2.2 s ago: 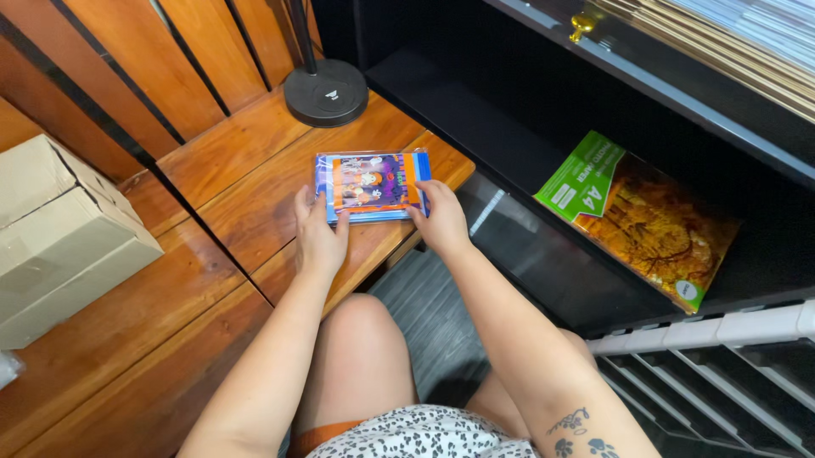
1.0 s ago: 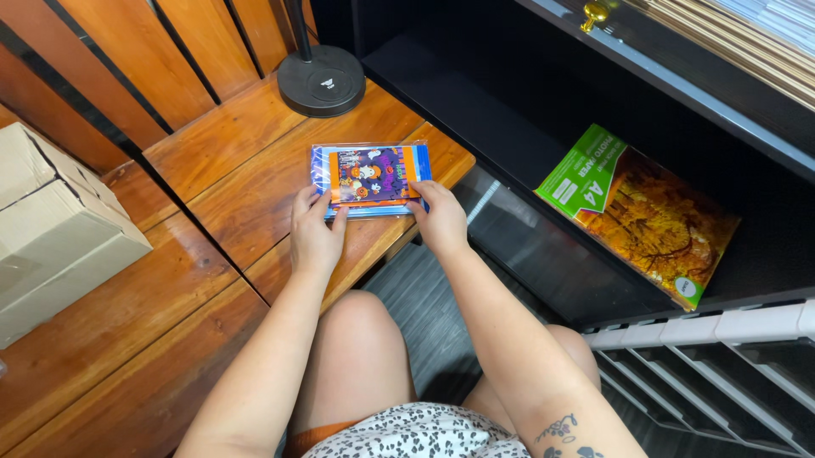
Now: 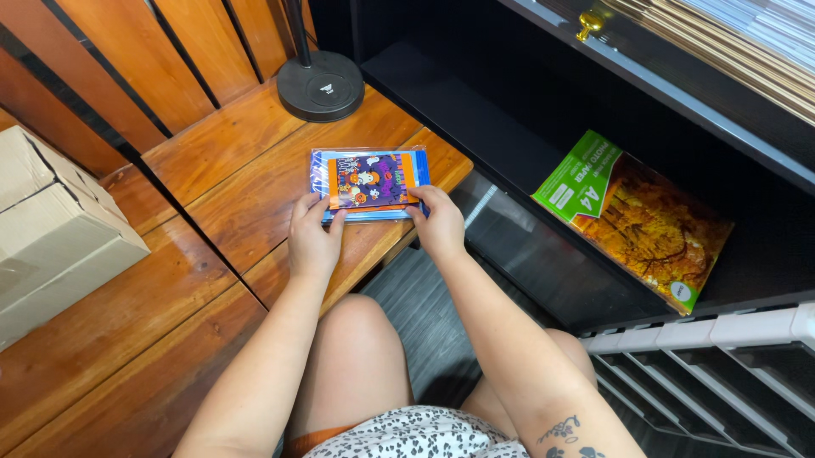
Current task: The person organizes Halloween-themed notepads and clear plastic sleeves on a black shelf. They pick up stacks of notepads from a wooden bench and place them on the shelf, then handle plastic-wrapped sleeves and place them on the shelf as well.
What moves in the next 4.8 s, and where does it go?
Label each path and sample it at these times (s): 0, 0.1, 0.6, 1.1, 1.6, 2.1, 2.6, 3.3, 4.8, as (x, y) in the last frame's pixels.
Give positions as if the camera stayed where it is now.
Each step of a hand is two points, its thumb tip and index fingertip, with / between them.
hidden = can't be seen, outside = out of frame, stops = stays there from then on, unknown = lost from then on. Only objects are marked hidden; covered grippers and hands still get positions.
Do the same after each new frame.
purple ghost Halloween packet with orange ends: (372, 179) (372, 180) (373, 181) (372, 175) (427, 70) outside outside outside outside
left hand: (343, 212)/(328, 198) (342, 211)/(328, 198) (340, 211)/(327, 198) (339, 209)/(326, 195) (365, 121)/(360, 109) outside outside outside (730, 7)/outside
right hand: (408, 208)/(410, 189) (409, 208)/(410, 190) (410, 205)/(410, 191) (410, 199)/(412, 187) (485, 119)/(492, 105) outside outside outside outside

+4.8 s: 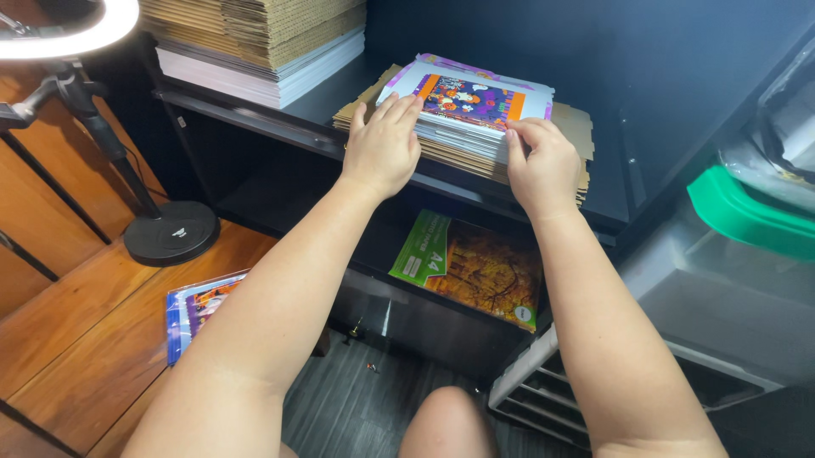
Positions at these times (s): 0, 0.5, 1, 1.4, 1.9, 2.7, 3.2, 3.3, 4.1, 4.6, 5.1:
orange Halloween-lettered packet with purple ends: (219, 303) (219, 303) (219, 303) (219, 303) (219, 303) (213, 311) (209, 312) (209, 311) (205, 310) stops
left hand: (412, 131)/(421, 103) (353, 187)/(344, 152) (204, 332)/(197, 322) (200, 345)/(190, 332) (207, 345)/(203, 336) (211, 345)/(199, 338) (206, 346)/(194, 339) (202, 342)/(193, 338) (196, 340)/(188, 341) (195, 341)/(187, 341) (190, 338)/(181, 336)
right hand: (510, 131)/(506, 125) (490, 137)/(495, 119) (338, 241)/(333, 235) (285, 306)/(277, 295) (277, 320)/(273, 311) (273, 321)/(273, 311) (269, 318)/(269, 307) (269, 315)/(268, 305) (267, 316)/(263, 305) (268, 314)/(261, 305) (262, 311)/(259, 303)

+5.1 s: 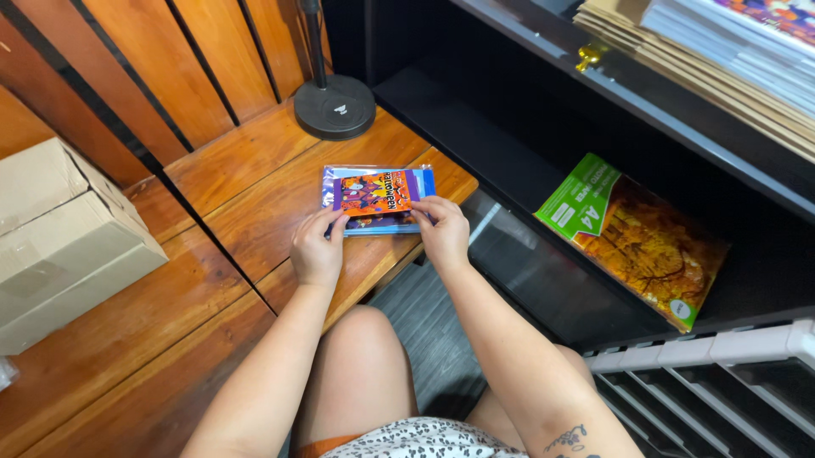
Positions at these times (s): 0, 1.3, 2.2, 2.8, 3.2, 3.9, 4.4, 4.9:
orange Halloween-lettered packet with purple ends: (376, 192) outside outside stops
left hand: (347, 216)/(340, 212) outside (770, 2)/outside (754, 22)/(757, 6) (744, 38)/(758, 5) (513, 153)/(514, 129) (342, 233)/(341, 223) (350, 239)/(343, 222)
right hand: (413, 212)/(413, 203) outside outside outside outside outside (489, 191)/(489, 184) (420, 233)/(420, 213)

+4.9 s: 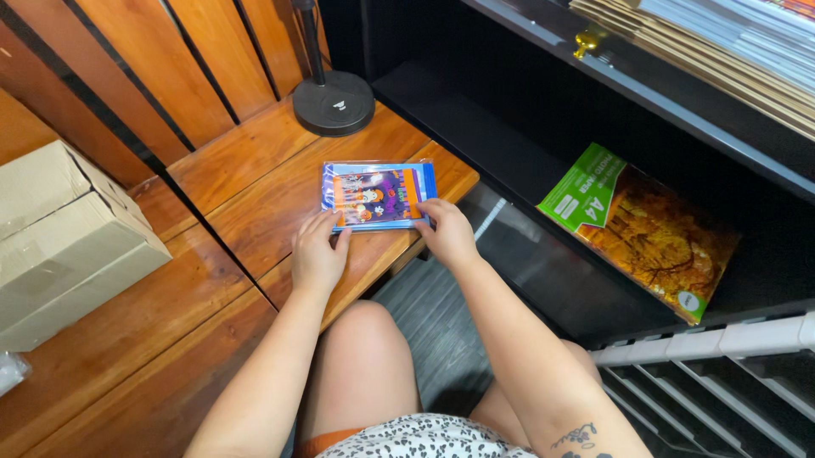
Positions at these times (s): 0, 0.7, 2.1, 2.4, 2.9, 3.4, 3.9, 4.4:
purple ghost Halloween packet with orange ends: (374, 197) (374, 197) (374, 197) (374, 195) (373, 183) (534, 13) outside outside
left hand: (349, 231)/(341, 214) (345, 232)/(344, 220) (340, 228)/(340, 223) (342, 228)/(341, 223) (344, 222)/(341, 215) (437, 87)/(432, 80) outside outside
right hand: (417, 223)/(417, 204) (413, 222)/(415, 206) (414, 219)/(413, 210) (413, 217)/(413, 208) (417, 199)/(417, 193) (584, 65)/(593, 57) outside outside

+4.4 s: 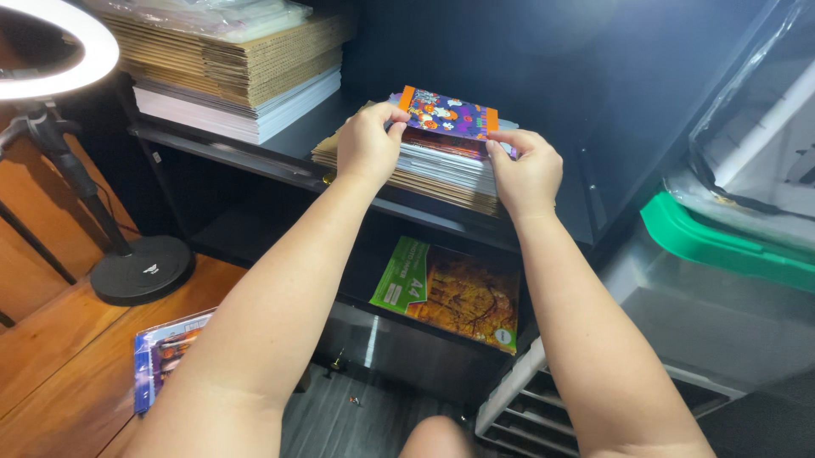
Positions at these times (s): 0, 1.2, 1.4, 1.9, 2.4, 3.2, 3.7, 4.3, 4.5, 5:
purple ghost Halloween packet with orange ends: (448, 114) (445, 134) stops
left hand: (403, 128)/(409, 122) (392, 145)/(406, 138) (391, 162)/(405, 139) (392, 170)/(405, 139) (312, 221)/(305, 188) (161, 399)/(152, 380) (174, 400)/(167, 383) (171, 397)/(165, 386) stops
right hand: (493, 142)/(493, 133) (484, 161)/(480, 154) (483, 162)/(481, 154) (484, 163)/(482, 155) (447, 169)/(457, 151) (256, 339)/(249, 330) (245, 367)/(244, 351) stops

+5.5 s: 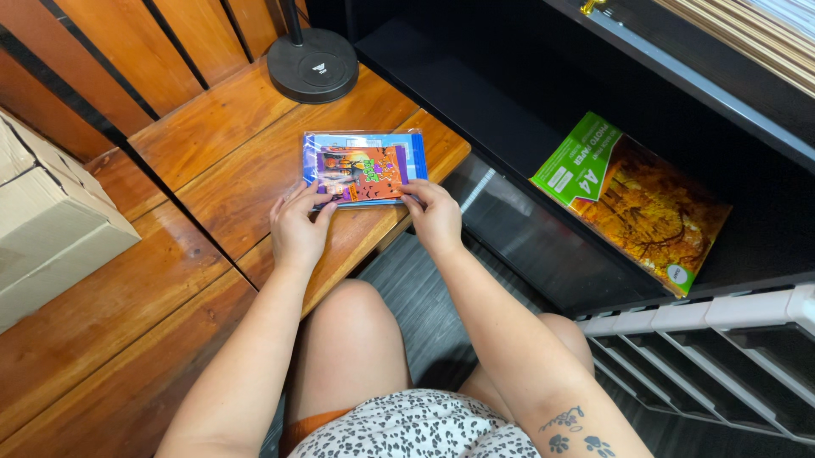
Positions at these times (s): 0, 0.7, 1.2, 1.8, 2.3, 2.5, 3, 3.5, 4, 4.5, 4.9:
orange haunted-house packet with green lettering: (360, 174) (391, 106) outside outside outside outside outside outside outside stops
left hand: (335, 206)/(332, 197) (349, 154)/(343, 143) outside outside outside outside outside outside outside (618, 53)/outside (360, 168)/(345, 143)
right hand: (404, 197)/(402, 187) (444, 140)/(445, 131) outside outside outside outside outside outside outside outside (670, 84)/(669, 74)

